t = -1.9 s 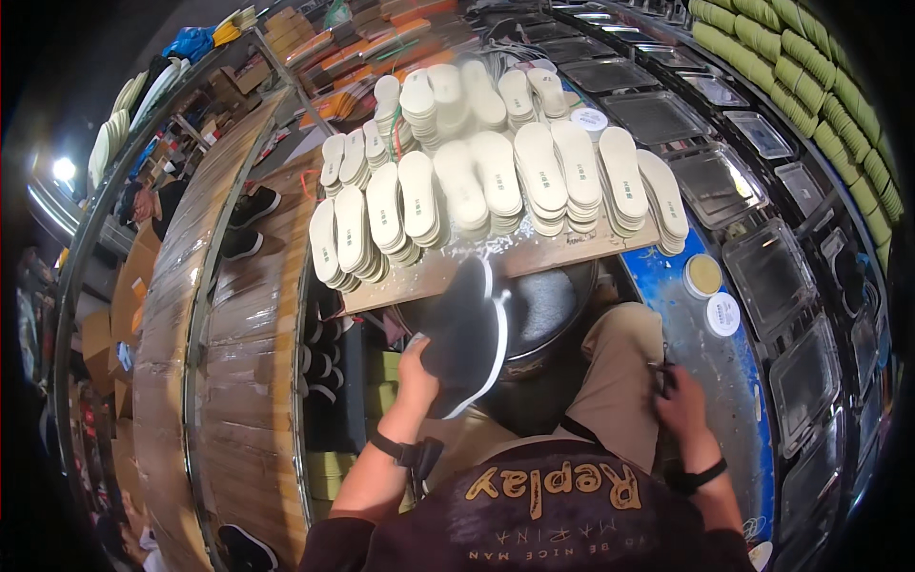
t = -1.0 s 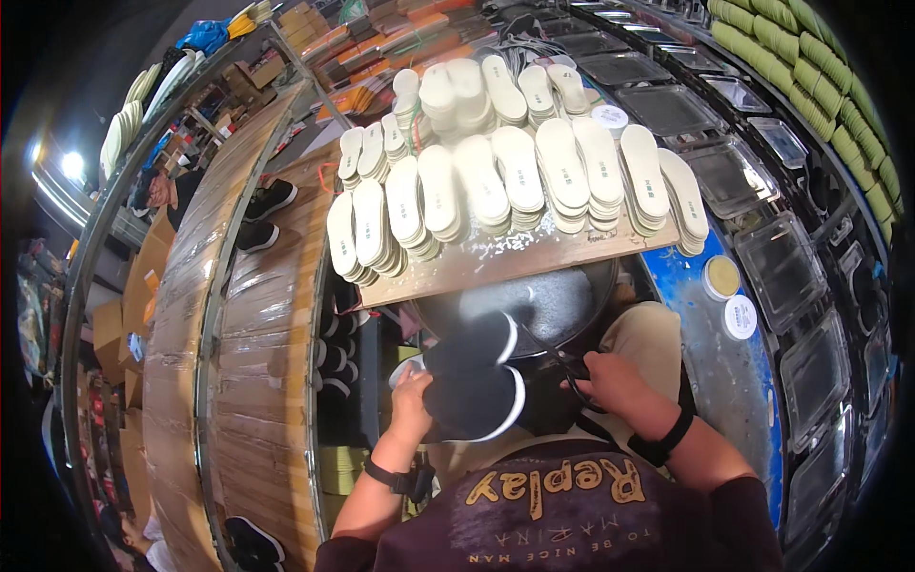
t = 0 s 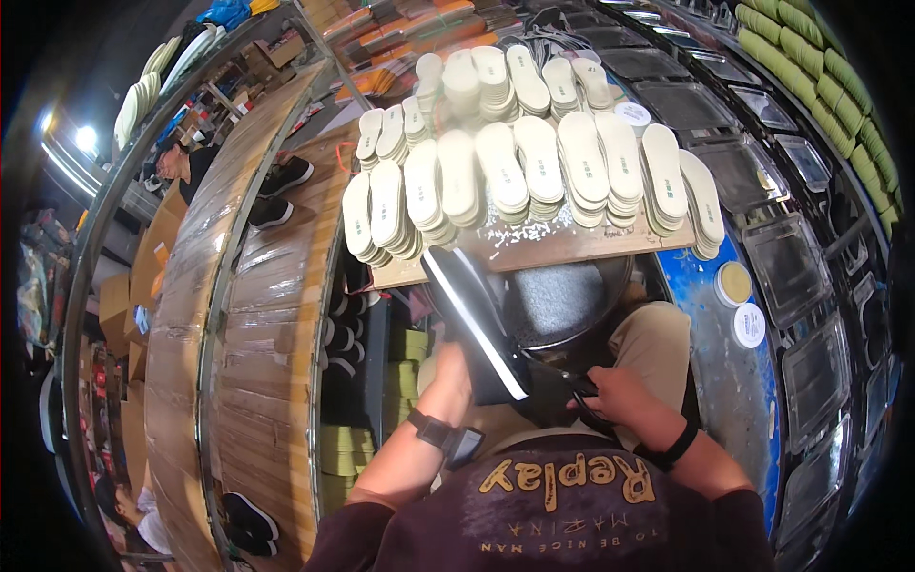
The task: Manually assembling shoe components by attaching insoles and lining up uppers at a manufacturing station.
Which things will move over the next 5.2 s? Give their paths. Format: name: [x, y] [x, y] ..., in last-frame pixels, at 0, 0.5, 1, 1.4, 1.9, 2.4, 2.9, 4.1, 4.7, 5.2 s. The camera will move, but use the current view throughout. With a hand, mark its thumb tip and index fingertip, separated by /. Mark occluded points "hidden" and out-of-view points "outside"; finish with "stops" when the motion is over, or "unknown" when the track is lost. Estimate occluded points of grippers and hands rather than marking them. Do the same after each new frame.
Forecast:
pair of black slip-on shoes: [478, 323] [511, 302] [241, 422] [238, 472] stops
black scissors: [575, 385] [608, 374] [614, 362] [751, 398] [739, 422] stops
left hand: [471, 327]/[485, 327] [554, 380]/[531, 370] [274, 446]/[259, 448] [336, 451]/[332, 441] [506, 456]/[513, 427] [526, 444]/[526, 414] [505, 471]/[525, 442] [474, 568]/[470, 556] outside/[465, 562] [477, 487]/[471, 467]
right hand: [568, 407]/[597, 389] [599, 400]/[622, 383] [616, 376]/[630, 365] [749, 404]/[759, 394] [617, 441]/[608, 423] [568, 440]/[556, 418] [583, 456]/[564, 441] [673, 452]/[670, 445] [632, 434]/[629, 425] [608, 457]/[608, 443]

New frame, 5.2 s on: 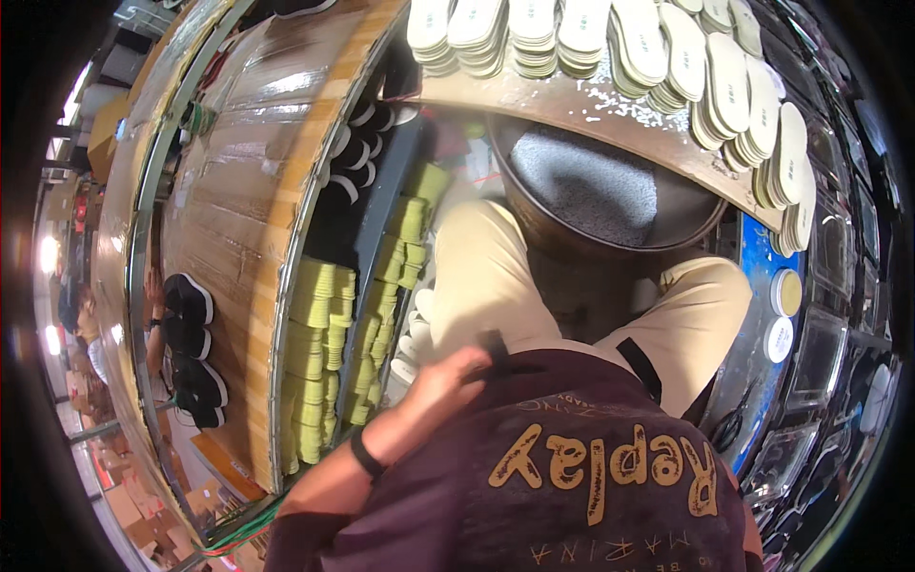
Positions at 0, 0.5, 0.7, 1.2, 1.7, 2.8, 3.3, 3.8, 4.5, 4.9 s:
left hand: [479, 389]/[482, 363] [532, 374]/[534, 353] [521, 366]/[516, 348] [504, 274]/[502, 280] [523, 265]/[527, 263] [586, 338]/[571, 335] [608, 292]/[606, 304] [592, 342]/[592, 334] [594, 304]/[592, 308] [552, 303]/[559, 292]
right hand: [637, 405]/[638, 388] [646, 384]/[642, 378] [627, 381]/[631, 369] [632, 320]/[635, 324] [681, 320]/[687, 316] [682, 367]/[682, 359] [638, 323]/[626, 328] [639, 314]/[627, 320] [630, 320]/[623, 325] [613, 318]/[615, 320]

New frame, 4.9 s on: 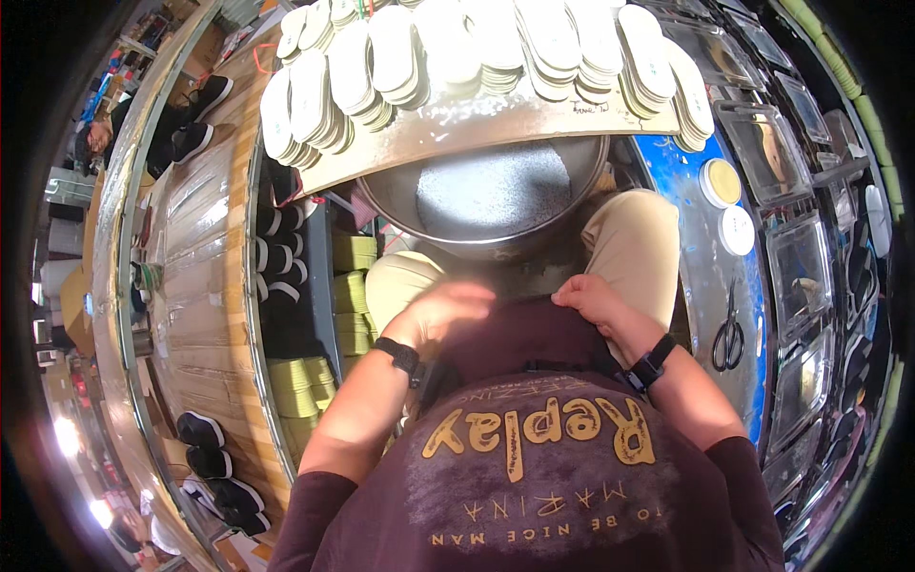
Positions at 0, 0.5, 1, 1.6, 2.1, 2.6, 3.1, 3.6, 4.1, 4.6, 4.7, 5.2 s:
black scissors: [729, 336] [729, 336] [722, 338] [717, 322] [719, 325] stops
left hand: [487, 314]/[492, 301] [508, 321]/[517, 308] [507, 325]/[501, 323] [498, 336]/[509, 328] [510, 314]/[521, 306] [512, 326]/[529, 334] [512, 345]/[541, 340] [456, 158]/[455, 142] [504, 131]/[498, 111] [524, 130]/[523, 125] [528, 128]/[527, 125] [539, 126]/[528, 117]
right hand: [554, 301]/[558, 301] [657, 257]/[654, 252] [720, 362]/[721, 359] [713, 342]/[714, 339] [712, 346]/[713, 340] [716, 341]/[717, 340] [717, 339]/[726, 338] [721, 346]/[731, 342] [718, 345]/[730, 341] [716, 346]/[727, 346] stops

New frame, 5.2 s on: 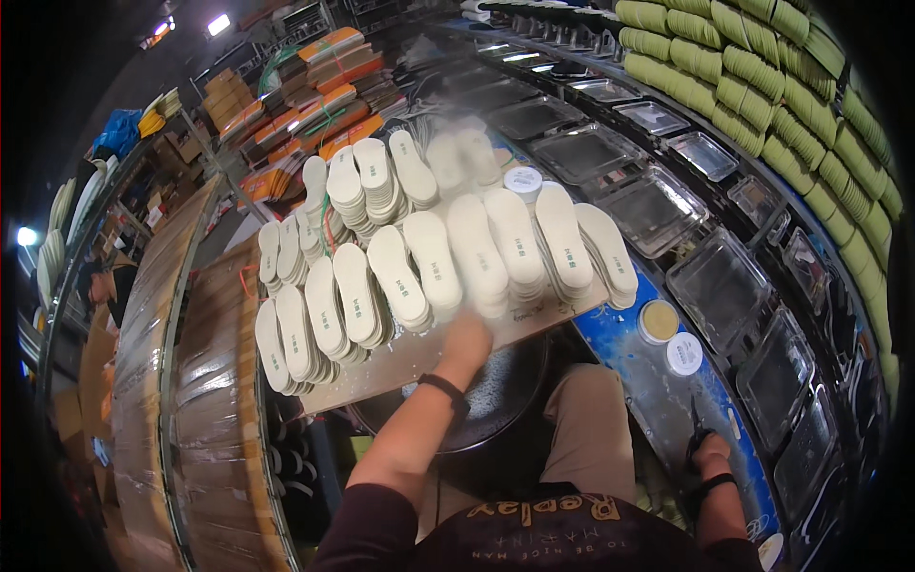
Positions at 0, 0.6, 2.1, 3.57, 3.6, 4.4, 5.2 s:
black scissors: [698, 433] [697, 431] hidden [546, 424] [548, 424] [499, 461] [499, 482]
pair of black slip-on shoes: hidden hidden [826, 482] [453, 408] [451, 413] [414, 495] [384, 467]
left hand: [488, 335]/[478, 328] [466, 397]/[468, 382] [436, 453]/[433, 447] [447, 421]/[440, 424] [440, 430]/[435, 429] [396, 504]/[394, 494] [397, 455]/[409, 455]
right hand: [696, 448]/[707, 443] [697, 449]/[705, 441] [814, 502]/[820, 500] [542, 448]/[552, 423] [544, 447]/[556, 421] [501, 484]/[528, 459] [502, 504]/[523, 475]

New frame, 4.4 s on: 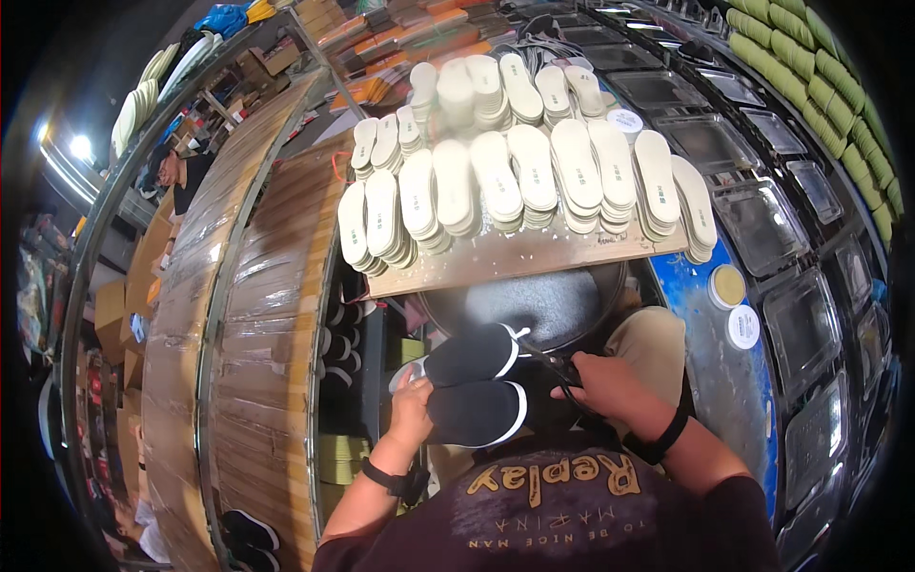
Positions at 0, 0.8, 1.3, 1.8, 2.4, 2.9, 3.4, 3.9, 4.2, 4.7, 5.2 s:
black scissors: [559, 369] [551, 394] [585, 386] [597, 377] [570, 383] [684, 367] [806, 480] hidden hidden [828, 461] [579, 329]
pair of black slip-on shoes: [466, 385] [448, 345] [483, 304] [437, 332] [270, 549] hidden hidden hidden hidden hidden hidden
pair of black slip-on shoes: hidden hidden hidden hidden hidden hidden hidden hidden [799, 561] [837, 440] [551, 295]
left hand: [441, 396]/[442, 385] [460, 342]/[471, 344] [479, 335]/[477, 326] [469, 396]/[448, 388] [241, 479]/[231, 478] [468, 356]/[476, 345] [490, 365]/[496, 345] [490, 353]/[480, 339] [480, 346]/[475, 341] [495, 360]/[497, 352] [516, 355]/[514, 349]
right hand: [555, 393]/[585, 376] [548, 418]/[575, 394] [577, 411]/[605, 395] [588, 400]/[610, 383] [564, 405]/[591, 384] [689, 383]/[696, 374] [800, 492]/[806, 485] unknown

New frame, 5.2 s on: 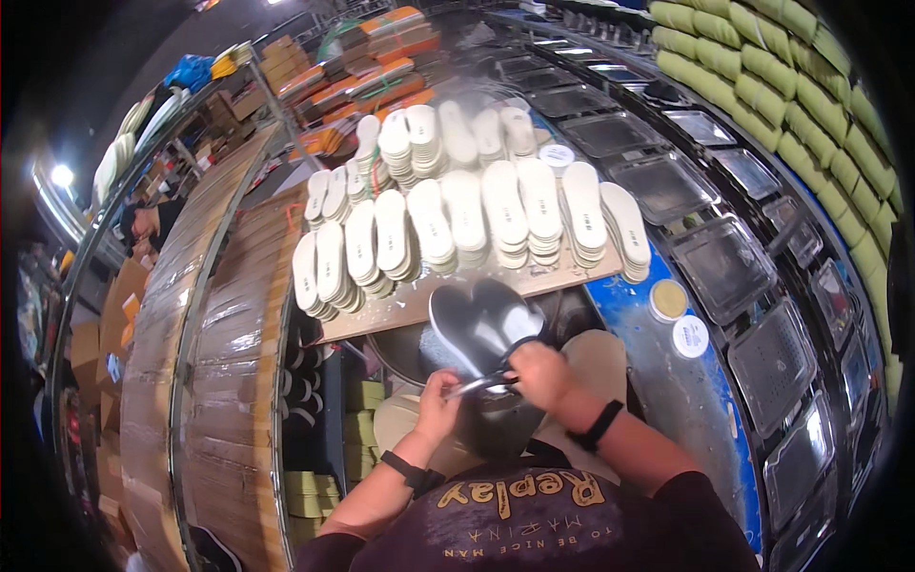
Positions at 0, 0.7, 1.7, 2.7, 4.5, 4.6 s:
black scissors: [512, 357] [539, 370] [582, 369] hidden hidden hidden
pair of black slip-on shoes: [483, 329] [468, 343] [393, 384] [430, 341] stops
white insole: [305, 269] [305, 269] [305, 269] [292, 265] [352, 314] [367, 331]
white insole: [329, 259] [329, 259] [329, 259] [329, 259] [460, 303] [465, 318]
left hand: [458, 388]/[456, 382] [450, 366]/[452, 363] [408, 367]/[421, 370] [319, 307]/[313, 298] [367, 375]/[367, 355] [381, 386]/[382, 366]
right hand: [514, 379]/[520, 371] [525, 387]/[541, 370] [574, 382]/[595, 374] [389, 315]/[391, 308] [516, 347]/[496, 331] [520, 361]/[498, 345]

